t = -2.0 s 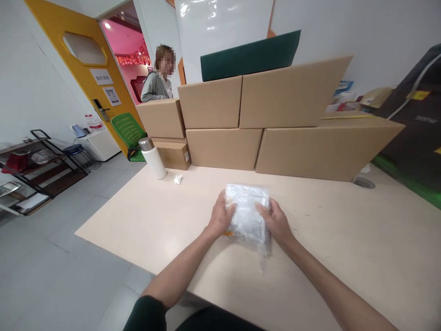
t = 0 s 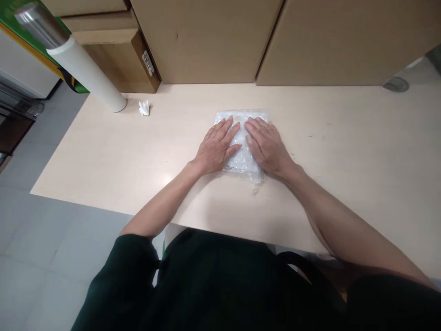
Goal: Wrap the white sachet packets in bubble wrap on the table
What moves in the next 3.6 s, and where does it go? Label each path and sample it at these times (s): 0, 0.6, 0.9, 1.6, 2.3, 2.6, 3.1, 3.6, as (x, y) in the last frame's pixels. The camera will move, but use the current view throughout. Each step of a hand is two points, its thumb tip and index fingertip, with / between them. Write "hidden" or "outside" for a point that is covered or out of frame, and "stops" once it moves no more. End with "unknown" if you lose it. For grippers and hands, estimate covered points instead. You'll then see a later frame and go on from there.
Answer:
left hand: (240, 148)/(239, 128) (240, 158)/(239, 119) (232, 168)/(239, 121) (227, 169)/(230, 125) (227, 170)/(231, 128) (230, 168)/(232, 128) (227, 164)/(232, 128) (259, 181)/(254, 138)
right hand: (249, 141)/(242, 125) (239, 167)/(242, 123) stops

